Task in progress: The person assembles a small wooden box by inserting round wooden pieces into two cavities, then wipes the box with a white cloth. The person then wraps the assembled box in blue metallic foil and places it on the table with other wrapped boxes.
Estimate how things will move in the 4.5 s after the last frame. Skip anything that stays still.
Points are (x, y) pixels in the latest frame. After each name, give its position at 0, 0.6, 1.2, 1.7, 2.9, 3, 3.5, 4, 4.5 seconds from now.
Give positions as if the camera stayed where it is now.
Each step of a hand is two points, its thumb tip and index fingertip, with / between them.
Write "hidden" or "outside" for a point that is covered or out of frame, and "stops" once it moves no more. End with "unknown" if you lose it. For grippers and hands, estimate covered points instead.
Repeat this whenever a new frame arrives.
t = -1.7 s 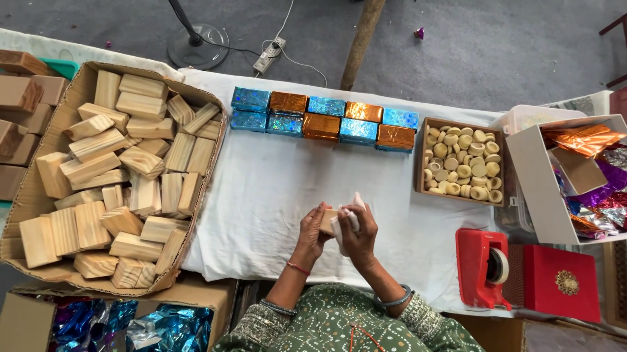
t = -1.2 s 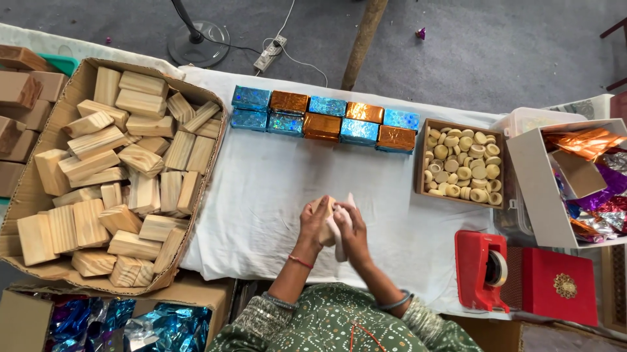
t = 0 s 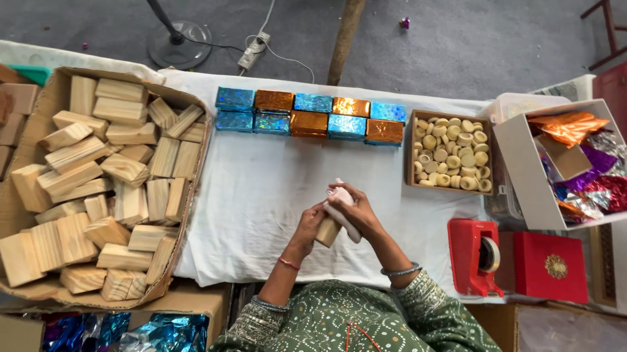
small wooden block: (329, 229) (333, 213) (319, 204) (323, 230) (327, 239) (327, 231) (313, 210) (321, 212) (327, 216)
white cloth: (342, 210) (349, 215) (329, 220) (326, 200) (322, 192) (333, 187) (331, 223) (346, 210) (335, 197)
left hand: (326, 205)/(337, 201) (318, 199)/(325, 200) (307, 194)/(320, 194) (314, 202)/(325, 198) (316, 209)/(332, 201) (333, 212)/(334, 210) (294, 187)/(306, 190) (325, 205)/(323, 198) (335, 206)/(330, 203)
right hand: (334, 193)/(332, 186) (354, 185)/(348, 192) (325, 211)/(323, 197) (325, 198)/(327, 186) (315, 196)/(318, 186) (333, 181)/(330, 184) (330, 215)/(324, 208) (342, 213)/(348, 196) (341, 193)/(327, 188)

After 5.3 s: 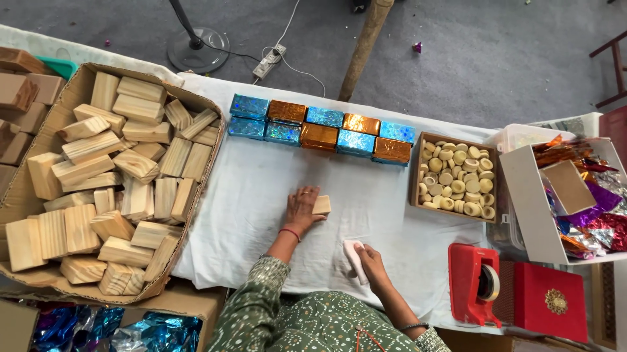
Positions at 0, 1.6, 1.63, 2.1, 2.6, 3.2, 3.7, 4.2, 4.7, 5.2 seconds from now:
white cloth: (354, 258) (380, 215) (381, 214) (365, 205) hidden hidden (377, 218) stops
blue metallic foil sheet: hidden hidden hidden (145, 346) (167, 340) (173, 338) (220, 317) (294, 239) (341, 244) (336, 246)
right hand: (358, 243)/(351, 249) (370, 224)/(384, 207) (369, 224)/(383, 207) (362, 209)/(375, 199) unknown

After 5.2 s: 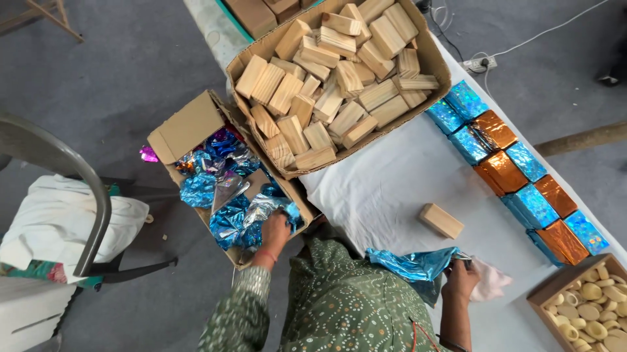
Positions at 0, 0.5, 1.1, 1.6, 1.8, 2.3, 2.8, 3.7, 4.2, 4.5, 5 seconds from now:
blue metallic foil sheet: (416, 267) (417, 265) (430, 268) (454, 271) (460, 271) (453, 259) (425, 269) (419, 254) (415, 238) (408, 235) (410, 258)
left hand: (289, 223)/(287, 218) (297, 222)/(296, 215) (394, 282)/(408, 237) (441, 318)/(429, 302) (456, 323)/(441, 308) (445, 281)/(439, 243) (421, 231)/(425, 218) (393, 215)/(396, 207) (404, 187)/(409, 178) (420, 199)/(412, 180) (379, 244)/(375, 239)
right hand: (458, 255)/(458, 253) (455, 261)/(453, 259) (466, 250)/(464, 247) (473, 258)/(469, 256) (477, 263)/(474, 259) (464, 262)/(466, 248) (439, 272)/(457, 260) (472, 242)/(465, 243) (475, 238)/(469, 238) (465, 263)/(462, 261) (450, 290)/(446, 287)

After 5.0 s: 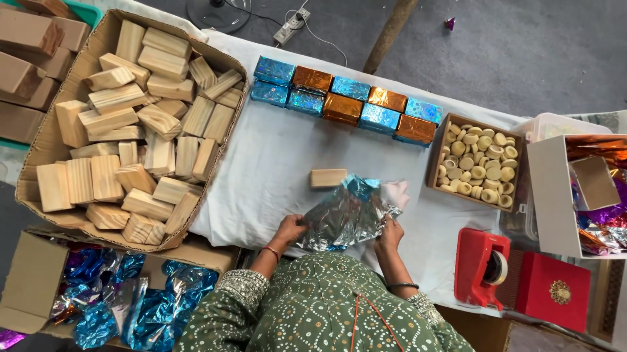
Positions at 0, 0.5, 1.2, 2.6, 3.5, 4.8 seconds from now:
blue metallic foil sheet: (345, 215) (342, 207) (338, 200) (347, 214) (339, 218) (324, 201)
left hand: (312, 226)/(308, 223) (297, 177)/(298, 176) (308, 169)/(299, 157) (328, 199)/(325, 199) (334, 200)/(323, 170) (282, 172)/(289, 176)
right hand: (389, 214)/(385, 215) (391, 219)/(393, 216) (355, 189)/(353, 188) (344, 191)/(342, 187) (335, 184)/(337, 179) (349, 193)/(357, 187)

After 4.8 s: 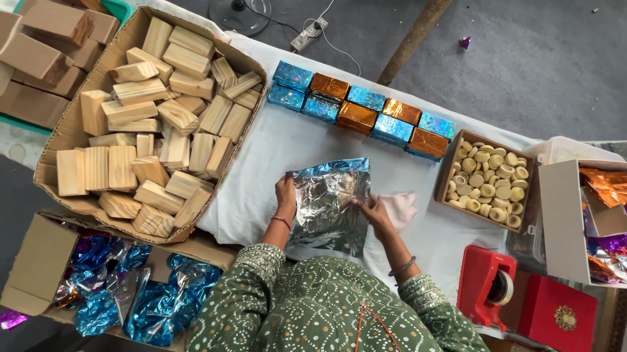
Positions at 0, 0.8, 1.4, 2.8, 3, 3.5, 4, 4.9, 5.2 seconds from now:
small wooden block: hidden (353, 182) (363, 181) (395, 176) stops
blue metallic foil sheet: (330, 205) (308, 199) (296, 200) (325, 217) (324, 217) (331, 212) (309, 214) (286, 217) (322, 191)
left hand: (290, 174)/(297, 178) (249, 184)/(257, 181) (240, 193)/(249, 189) (266, 200)/(266, 197) (269, 204)/(267, 198) (328, 220)/(325, 201) (333, 205)/(334, 194) (328, 188)/(325, 185) (315, 154)/(313, 154)
right hand: (356, 200)/(365, 194) (361, 185)/(362, 176) (369, 193)/(373, 172) (374, 192)/(373, 188) (376, 187)/(378, 189) (376, 187)/(377, 188) (365, 195)/(364, 189) (342, 218)/(349, 208) (344, 222)/(345, 209)

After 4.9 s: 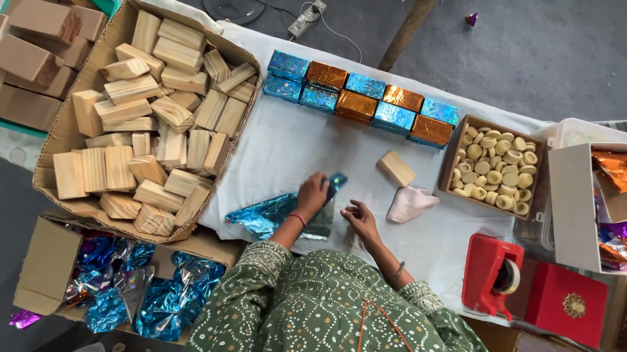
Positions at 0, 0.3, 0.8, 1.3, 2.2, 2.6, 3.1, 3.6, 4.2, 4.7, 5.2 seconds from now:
blue metallic foil sheet: (286, 212) (322, 185) (324, 199) (344, 219) (339, 197) stops
left hand: (328, 181)/(325, 178) (313, 147)/(311, 148) (299, 155)/(301, 154) (284, 200)/(284, 188) (339, 212)/(328, 168) stops
right hand: (343, 211)/(350, 201) (344, 216)/(346, 202) (352, 193)/(348, 192) (339, 172)/(339, 170) (352, 200)/(360, 184) (359, 209)/(365, 192) (376, 205)/(377, 192) (384, 191)/(388, 189) (391, 200)/(393, 190) (368, 197)/(374, 181) (401, 187)/(408, 163)

